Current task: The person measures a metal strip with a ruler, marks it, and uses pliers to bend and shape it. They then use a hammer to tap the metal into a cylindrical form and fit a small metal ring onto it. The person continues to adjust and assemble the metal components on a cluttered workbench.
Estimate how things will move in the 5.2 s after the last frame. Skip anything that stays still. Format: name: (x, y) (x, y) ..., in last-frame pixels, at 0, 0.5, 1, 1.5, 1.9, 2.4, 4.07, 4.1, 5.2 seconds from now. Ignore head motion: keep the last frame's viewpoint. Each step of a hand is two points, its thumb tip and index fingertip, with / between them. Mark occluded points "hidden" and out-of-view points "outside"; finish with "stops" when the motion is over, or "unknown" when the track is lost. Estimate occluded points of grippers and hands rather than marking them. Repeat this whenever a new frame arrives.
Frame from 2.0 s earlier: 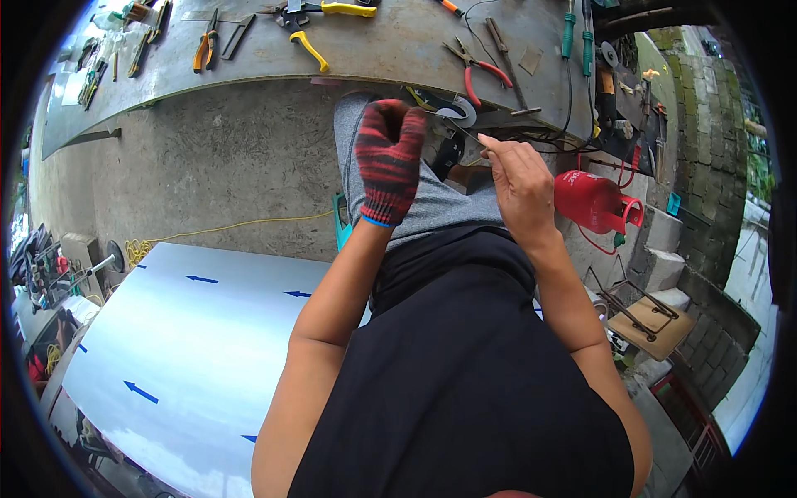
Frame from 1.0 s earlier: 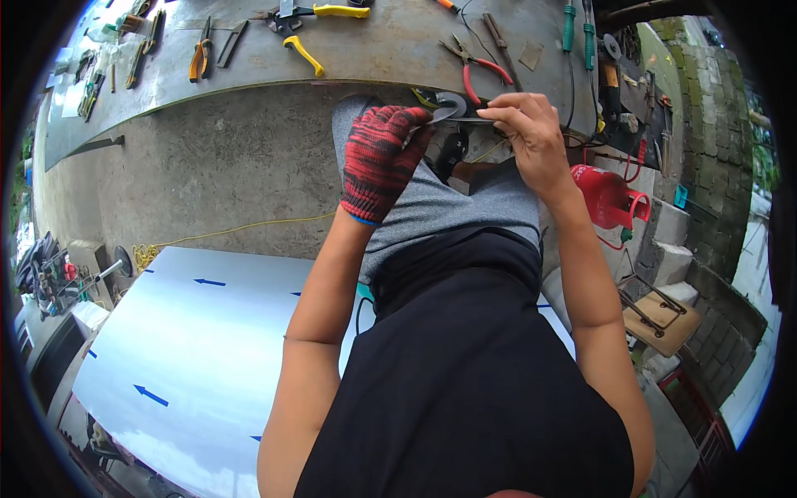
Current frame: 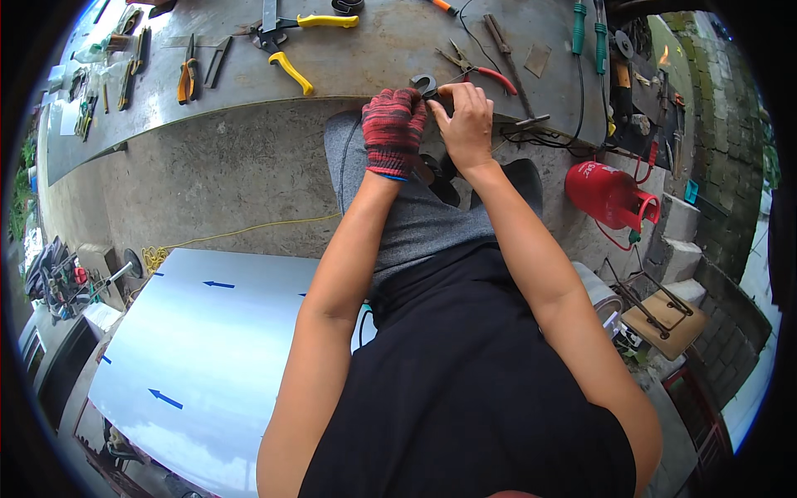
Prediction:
curved metal piece with thin strip: (426, 88) (422, 85) (420, 83) (418, 109) (406, 127) (398, 131) (461, 199) (462, 198) (469, 194)
red-handled long-nose pliers: (471, 70) (471, 70) (471, 70) (471, 70) (471, 70) (471, 69) (503, 239) stops
left hand: (421, 105)/(414, 95) (415, 103)/(413, 92) (412, 102)/(409, 90) (401, 126)/(399, 102) (381, 132)/(401, 115) (369, 134)/(396, 119) (446, 196)/(466, 179) (447, 197)/(467, 180) (464, 205)/(468, 176)
right hand: (431, 103)/(443, 92) (435, 98)/(439, 93) (435, 96)/(440, 93) (431, 137)/(438, 129) (511, 89)/(520, 73) (493, 76)/(494, 68) (529, 241)/(516, 237) (528, 242)/(517, 238) (525, 240)/(517, 245)

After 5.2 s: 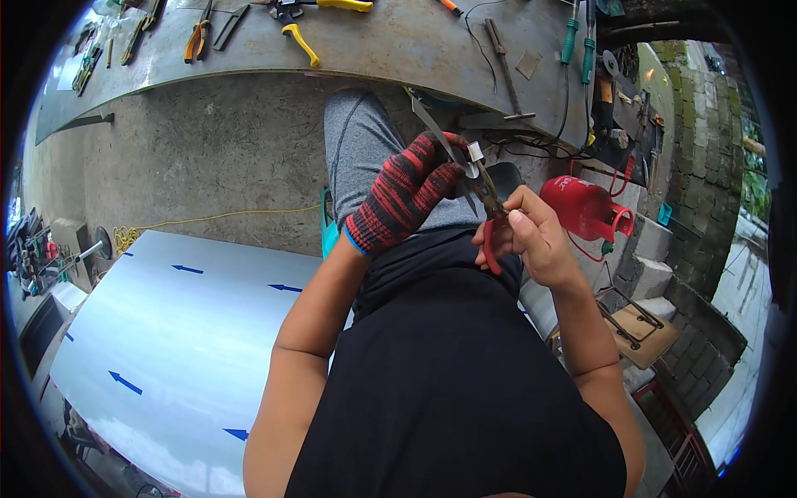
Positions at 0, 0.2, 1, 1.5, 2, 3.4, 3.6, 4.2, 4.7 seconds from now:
curved metal piece with thin strip: (463, 163) (461, 164) (451, 156) (445, 146) (444, 153) (437, 158) (436, 154) (431, 143) (433, 151)
red-handled long-nose pliers: (494, 207) (492, 209) (481, 209) (488, 201) (484, 190) (460, 194) (457, 190) (463, 197) (462, 191)
left hand: (458, 172)/(463, 148) (457, 170)/(460, 147) (448, 168)/(446, 144) (442, 155)/(439, 137) (448, 165)/(441, 139) (440, 171)/(434, 142) (438, 168)/(431, 139) (418, 146)/(425, 139) (435, 164)/(430, 144)
right hand: (515, 210)/(506, 218) (511, 211)/(501, 220) (497, 209)/(491, 217) (501, 216)/(503, 213) (498, 189)/(494, 203) (485, 194)/(480, 215) (481, 190)/(480, 212) (499, 196)/(484, 219) (487, 186)/(484, 208)

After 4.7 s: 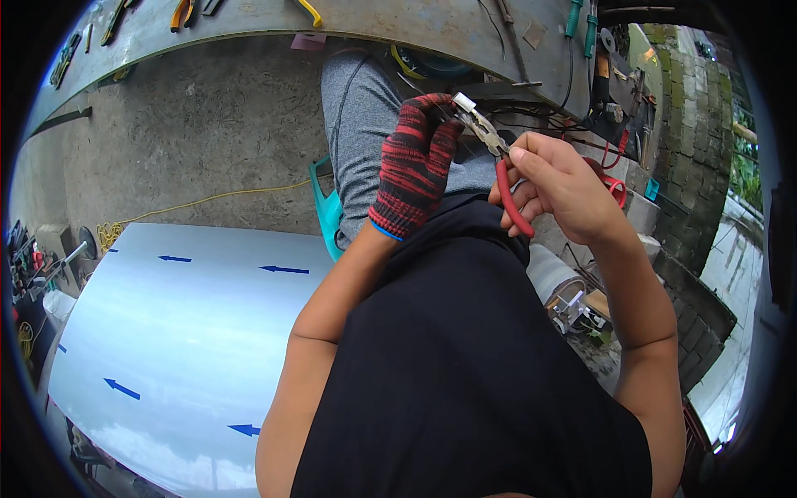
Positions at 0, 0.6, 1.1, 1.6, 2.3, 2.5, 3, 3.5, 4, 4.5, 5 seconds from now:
curved metal piece with thin strip: (453, 111) (446, 112) (427, 106) (421, 106) (424, 109) (425, 111) (422, 109) (414, 95) (426, 104) (442, 109) (445, 115)
red-handled long-nose pliers: (498, 148) (489, 148) (473, 149) (471, 153) (473, 153) (474, 153) (461, 155) (466, 152) (518, 97) (482, 79) (476, 85)
left hand: (456, 124)/(449, 104) (450, 127)/(441, 103) (429, 117)/(425, 95) (413, 113)/(416, 95) (420, 119)/(419, 95) (422, 121)/(420, 96) (418, 119)/(413, 97) (404, 104)/(407, 89) (407, 107)/(417, 90) (432, 119)/(429, 102) (442, 129)/(432, 110)
right hand: (514, 147)/(509, 170) (505, 150)/(500, 173) (491, 149)/(482, 173) (489, 153)/(482, 180) (489, 153)/(484, 176) (491, 154)/(487, 176) (471, 160)/(469, 186) (483, 159)/(476, 179) (506, 133)/(521, 110) (458, 122)/(480, 88) (468, 120)/(482, 93)

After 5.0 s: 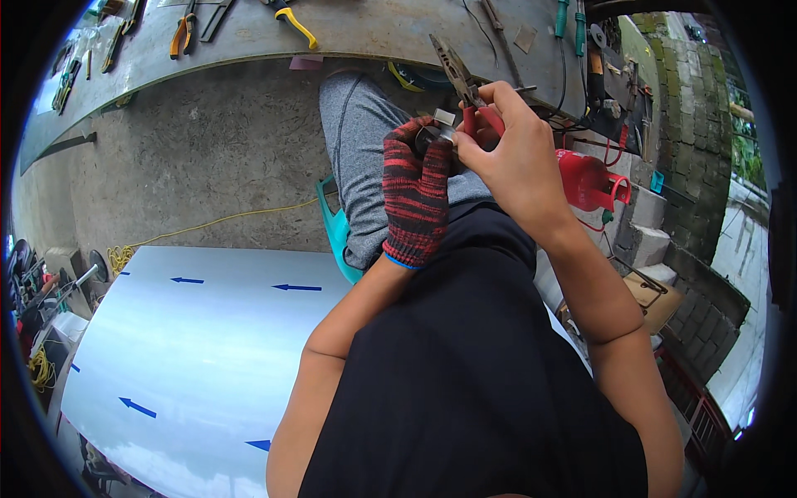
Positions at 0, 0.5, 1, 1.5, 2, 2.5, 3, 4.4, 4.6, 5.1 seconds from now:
curved metal piece with thin strip: (441, 128) (445, 134) (453, 137) (461, 141) (462, 143) (468, 150) (472, 143) (412, 41) stops
red-handled long-nose pliers: (468, 96) (471, 99) (477, 111) (483, 109) (480, 115) (482, 119) (493, 112) (449, 27) stops
left hand: (440, 141)/(429, 124) (434, 139)/(435, 127) (434, 139)/(447, 127) (447, 144)/(446, 127) (446, 150)/(439, 129) (450, 159)/(443, 138) (461, 153)/(452, 136) (412, 36)/(393, 34) (415, 36)/(394, 34) (400, 38)/(375, 27)
right hand: (463, 131)/(475, 103) (468, 135)/(480, 102) (472, 152)/(483, 106) (481, 150)/(491, 108) (481, 156)/(490, 109) (484, 162)/(491, 116) (486, 160)/(496, 112) (454, 41)/(461, 17) (433, 42)/(439, 22) (425, 45)/(429, 42)

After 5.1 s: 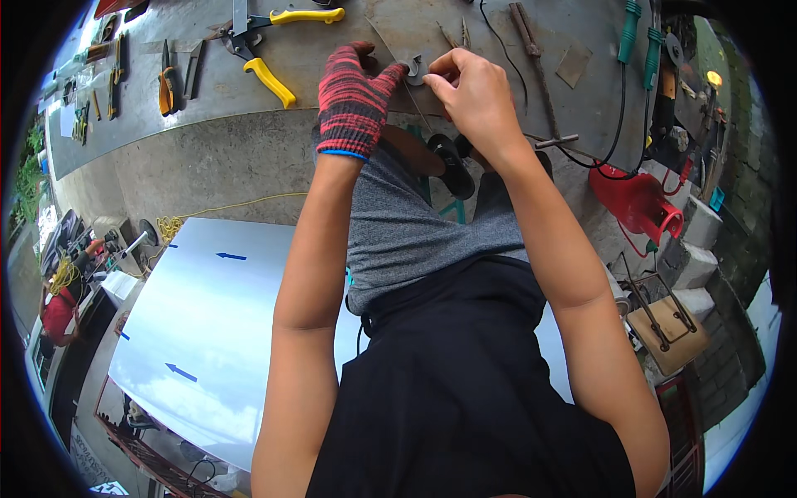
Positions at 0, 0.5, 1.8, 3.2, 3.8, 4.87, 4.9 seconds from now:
curved metal piece with thin strip: (412, 72) (410, 73) (427, 73) (428, 77) (405, 76) stops
left hand: (402, 68)/(373, 51) (390, 68)/(394, 42) (416, 65)/(412, 55) (416, 69)/(411, 63) (389, 70)/(388, 62) (385, 78)/(382, 64) (384, 78)/(381, 65)
right hand: (431, 80)/(440, 72) (431, 90)/(433, 72) (434, 80)/(439, 75) (466, 115)/(442, 84) (448, 115)/(428, 86) (443, 106)/(422, 81) (446, 105)/(426, 80)

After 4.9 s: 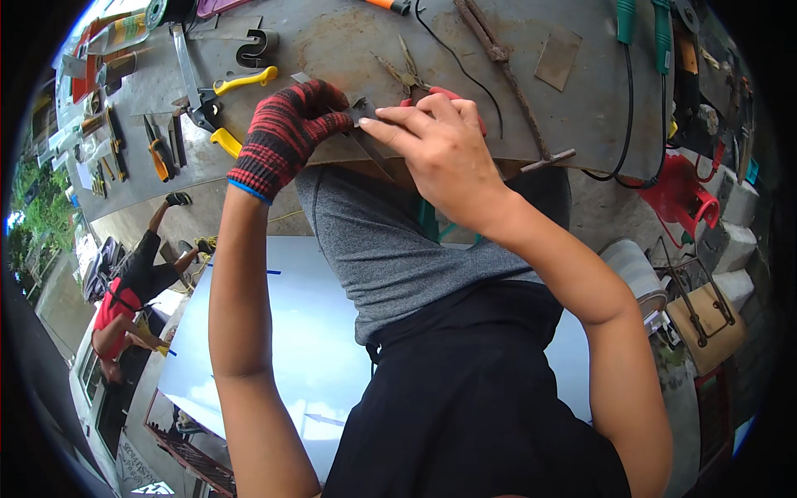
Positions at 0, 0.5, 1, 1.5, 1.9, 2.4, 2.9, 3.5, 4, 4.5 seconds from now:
curved metal piece with thin strip: (360, 116) (362, 115) (369, 106) (370, 110) (368, 111) (366, 112) (376, 109) (379, 109) (385, 108) (385, 108)
left hand: (342, 121)/(339, 104) (346, 116)/(339, 101) (359, 108)/(345, 94) (363, 109)/(348, 93) (366, 110)/(349, 93) (356, 101)/(352, 89) (361, 94)/(358, 85) (363, 96)/(361, 87) stops
right hand: (407, 143)/(377, 121) (473, 114)/(454, 101) (420, 138)/(401, 116) (419, 146)/(396, 116) (412, 141)/(381, 110) (417, 135)/(378, 107) (429, 134)/(377, 104) (436, 145)/(381, 119) (444, 151)/(399, 117) (449, 151)/(400, 117)

